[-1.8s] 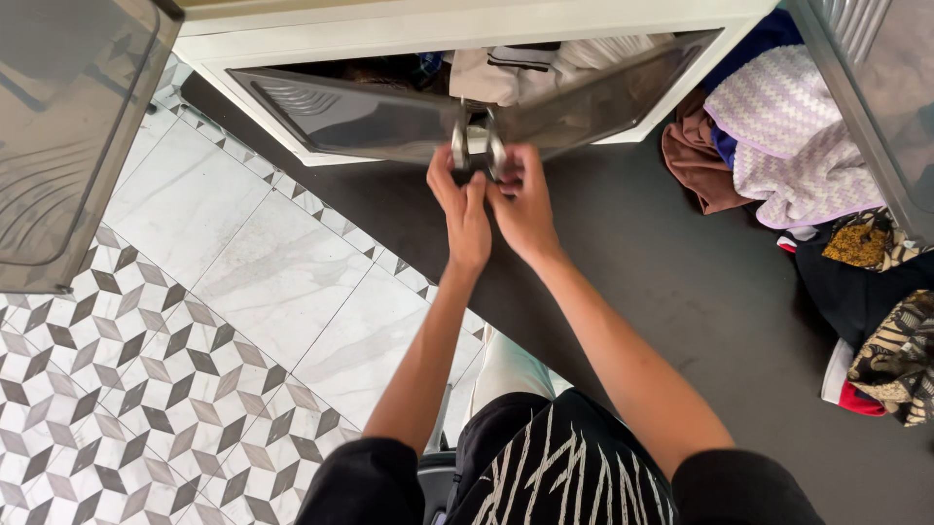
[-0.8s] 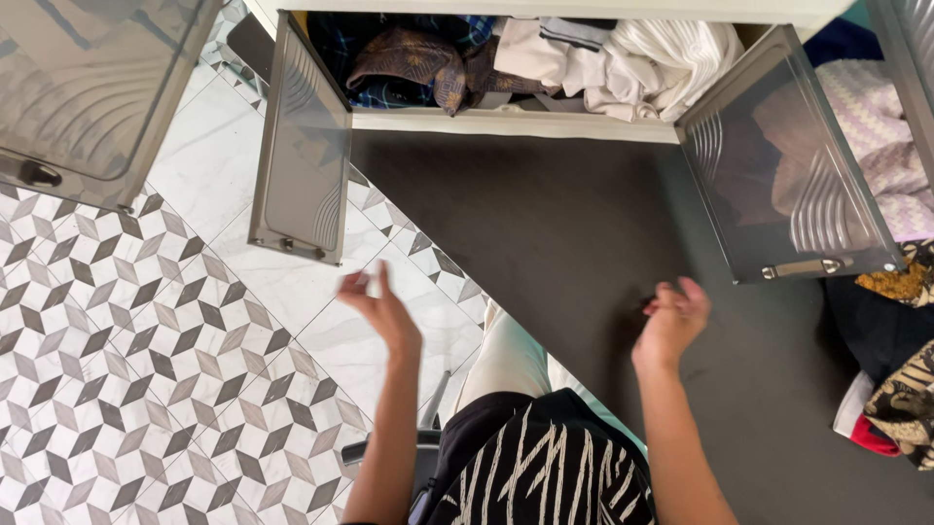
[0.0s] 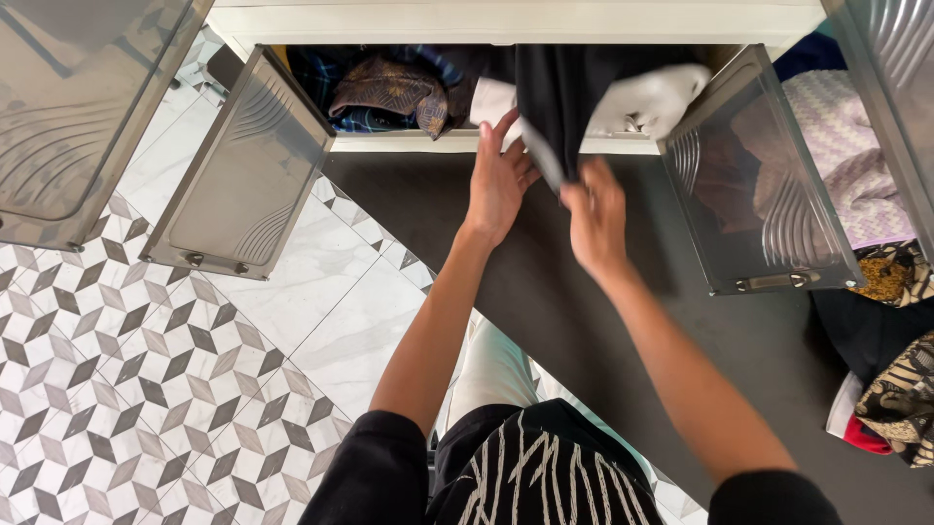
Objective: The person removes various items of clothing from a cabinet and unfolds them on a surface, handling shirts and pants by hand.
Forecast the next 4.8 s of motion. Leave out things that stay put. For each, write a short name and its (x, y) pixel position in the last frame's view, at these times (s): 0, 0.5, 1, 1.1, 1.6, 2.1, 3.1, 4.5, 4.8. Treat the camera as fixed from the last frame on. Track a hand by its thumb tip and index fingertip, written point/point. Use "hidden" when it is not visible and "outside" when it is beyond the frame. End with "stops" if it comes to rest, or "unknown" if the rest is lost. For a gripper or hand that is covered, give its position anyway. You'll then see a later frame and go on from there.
black polo shirt with gray collar: (562, 95) (519, 171) (565, 246) (572, 246) (533, 251) (513, 220) (520, 158) (650, 408) (682, 431)
blue plaid garment: (365, 117) (353, 105) (310, 191) (303, 181) (297, 159) (339, 159) (379, 122) stops
left hand: (480, 132)/(519, 112) (431, 193)/(479, 178) (460, 225)/(487, 215) (462, 226)/(483, 218) (415, 230)/(351, 223) (468, 199)/(448, 178) (456, 248)/(456, 233) (661, 407)/(694, 381) (720, 422)/(741, 416)
right hand: (571, 190)/(576, 196) (625, 388)/(640, 392) (737, 413)/(740, 411) (734, 407)/(758, 392) (540, 262)/(585, 197) (577, 190)/(579, 174) (667, 130)/(668, 108) (721, 467)/(707, 431) (752, 490)/(756, 456)

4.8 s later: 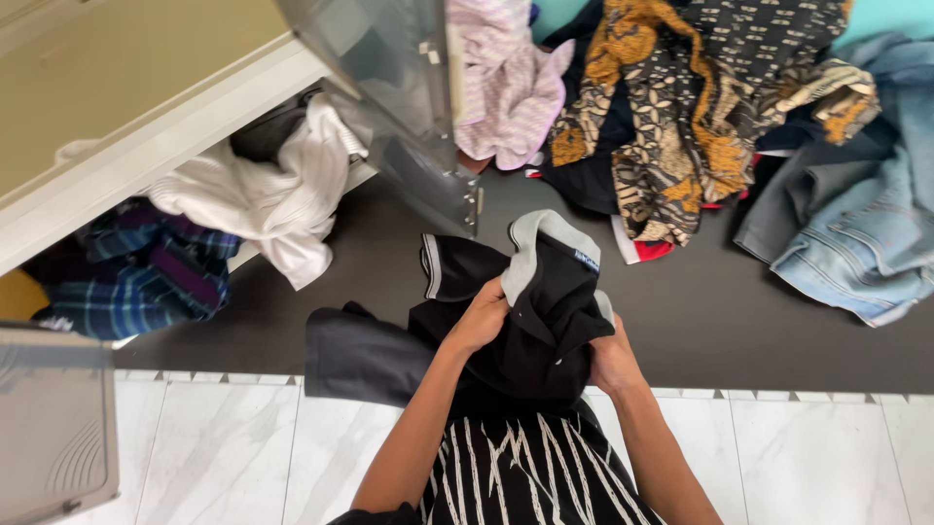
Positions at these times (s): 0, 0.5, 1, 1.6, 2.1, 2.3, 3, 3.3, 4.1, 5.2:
black polo shirt with gray collar: (518, 321) (574, 311) (614, 294) (657, 154) (672, 145) (688, 119) (619, 188) stops
white ribbed button shirt: (270, 190) (270, 190) (270, 190) (270, 190) (270, 190) (270, 190) (270, 190) (270, 190) (315, 174) (408, 257)
left hand: (523, 295)/(537, 279) (574, 221)/(574, 211) (597, 173)/(607, 169) (626, 155)/(611, 98) (605, 231)/(589, 220) (643, 180)/(621, 161) (528, 286)/(531, 274) (381, 256)/(375, 247) (249, 216)/(264, 198) (252, 240)/(276, 227)
right hand: (580, 321)/(575, 297) (712, 296)/(723, 271) (720, 246)/(748, 203) (715, 156)/(783, 110) (689, 263)/(707, 252) (703, 203)/(774, 186) (564, 308)/(582, 291) (421, 256)/(416, 245) (359, 188)/(375, 201) (509, 328)/(518, 319)

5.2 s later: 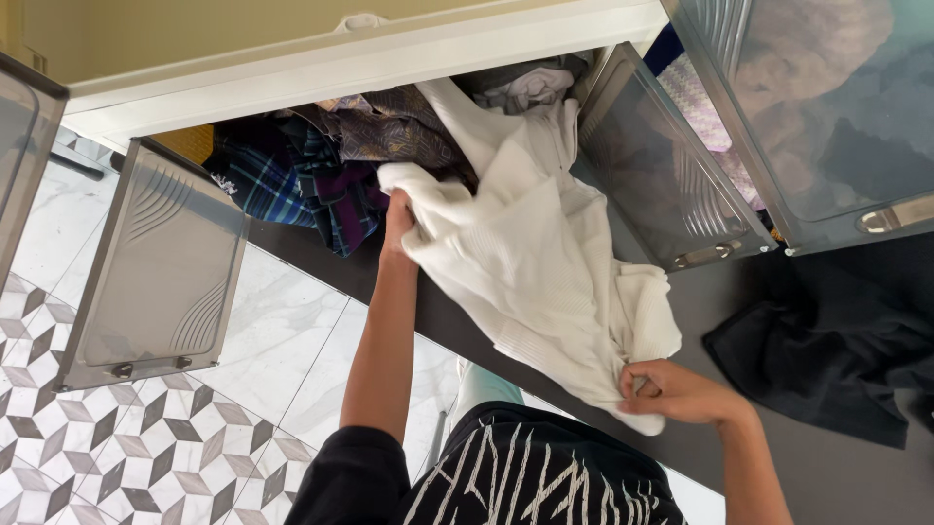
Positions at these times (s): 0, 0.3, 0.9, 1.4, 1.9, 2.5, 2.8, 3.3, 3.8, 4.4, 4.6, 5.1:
white ribbed button shirt: (533, 262) (548, 274) (585, 326) (628, 362) (700, 401) (793, 411) (808, 388) (918, 451) outside stops
left hand: (408, 183)/(430, 177) (443, 238)/(433, 180) (454, 219)/(446, 192) (567, 311)/(554, 294) (648, 397)/(636, 352) (746, 286)/(754, 265) (855, 281)/(870, 251) outside outside (700, 400)/(730, 367) (656, 401)/(679, 383) (515, 341)/(521, 333)
right hand: (623, 405)/(636, 400) (559, 269)/(569, 240) (660, 341)/(644, 313) (723, 382)/(705, 345) (839, 450)/(842, 407) outside outside outside outside (713, 395)/(779, 375) (668, 401)/(707, 375) (554, 325)/(567, 298)

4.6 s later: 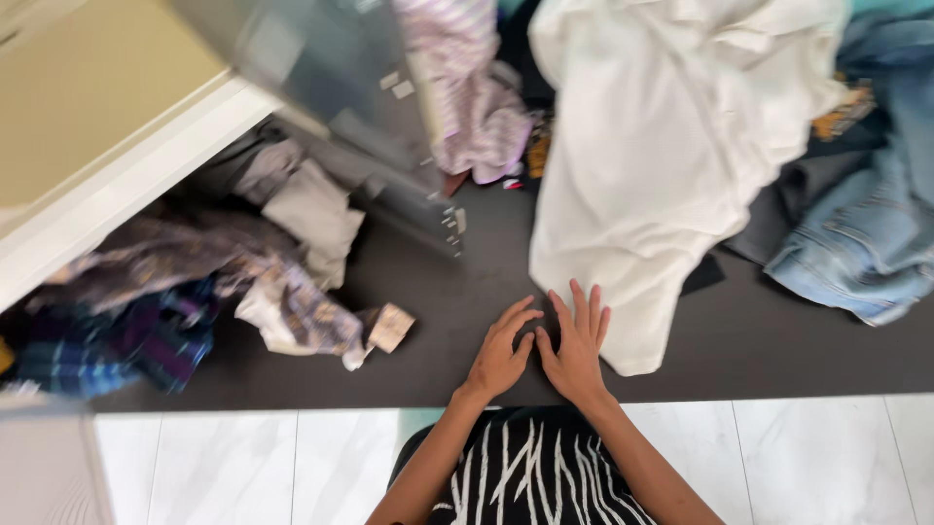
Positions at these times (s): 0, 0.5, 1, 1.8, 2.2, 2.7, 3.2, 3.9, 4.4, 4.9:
purple and gold patterned shirt: (212, 270) (212, 270) (167, 271) (288, 311) (366, 300) (459, 296) (522, 302) (561, 332) (580, 300) (637, 305)
left hand: (530, 339)/(538, 315) (392, 362)/(394, 352) (326, 326)/(260, 318) (192, 244)/(164, 249) (211, 250)/(181, 269) (383, 326)/(364, 301) (409, 321)/(426, 305) (496, 298)/(515, 297) (538, 232)/(559, 231) (546, 287)/(563, 299)
right hand: (540, 334)/(551, 295) (401, 329)/(398, 302) (205, 268)/(194, 209) (458, 222)/(443, 227) (483, 306)/(481, 291) (614, 296)/(599, 270) (686, 294)/(674, 270) (648, 326)/(708, 281) (652, 280)/(642, 270) (767, 252)/(756, 247)

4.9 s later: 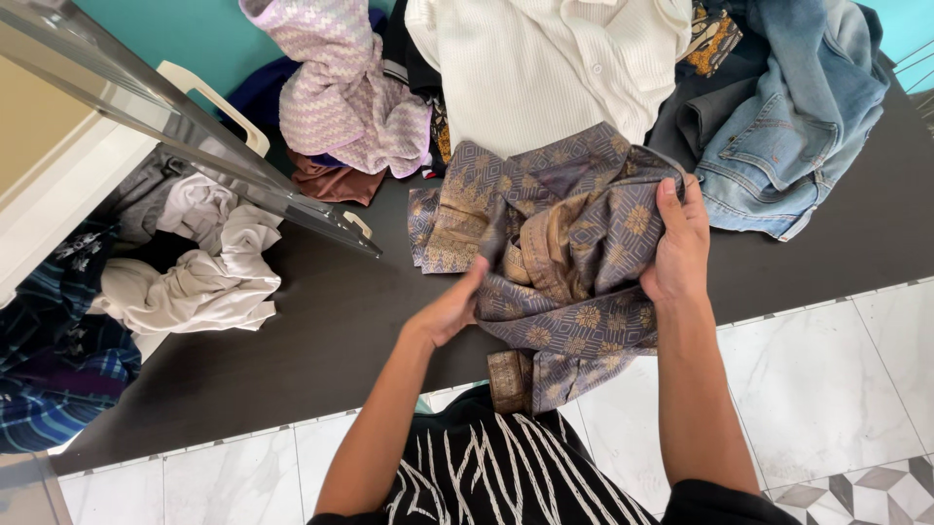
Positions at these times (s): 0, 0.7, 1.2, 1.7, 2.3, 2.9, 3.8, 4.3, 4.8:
purple and gold patterned shirt: (562, 255) (597, 129) (545, 129) (581, 131) (589, 52) (600, 46) (574, 159) stops
white long-sleeve T-shirt: (201, 284) (201, 284) (201, 284) (201, 284) (201, 284) (201, 284) (201, 284) (162, 265) (239, 272)
left hand: (478, 255)/(505, 264) (461, 69)/outside (350, 18)/(371, 0) outside (544, 178)/(480, 138) (577, 216)/(533, 179) (295, 307)/(277, 305) (180, 307)/(166, 302) (155, 308)/(143, 307)
right hand: (666, 180)/(657, 178) (868, 6)/(870, 8) (796, 12)/outside outside (558, 185)/(604, 114) (584, 226)/(606, 167) (354, 300)/(339, 293) (183, 296)/(168, 273) (302, 235)/(292, 237)

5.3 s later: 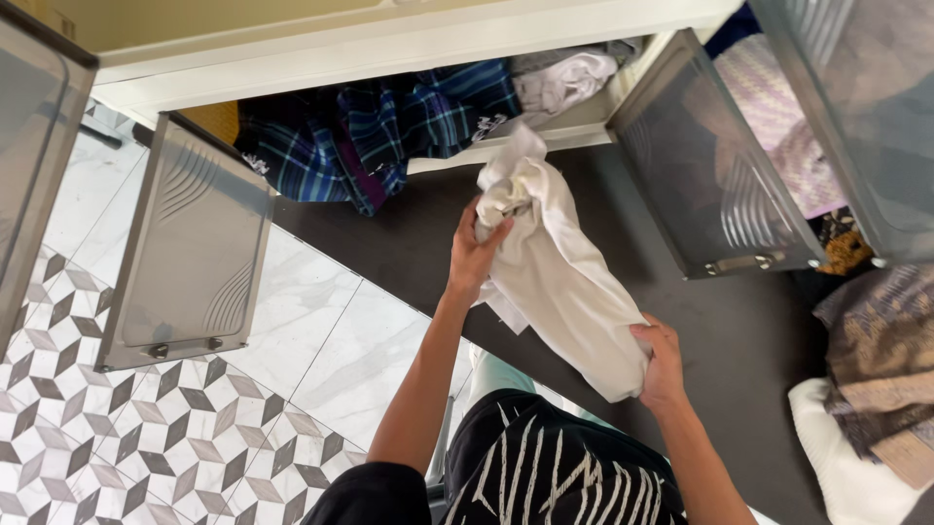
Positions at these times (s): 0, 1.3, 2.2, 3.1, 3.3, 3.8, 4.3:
white long-sleeve T-shirt: (555, 277) (741, 400) (897, 400) (928, 444) (810, 455) outside outside
left hand: (511, 219)/(494, 200) (738, 425)/(742, 385) (743, 238)/(747, 212) (901, 293)/(902, 287) (799, 389)/(814, 384) outside (866, 361)/(864, 288)
right hand: (638, 329)/(616, 316) (870, 408)/(850, 398) outside outside outside outside outside

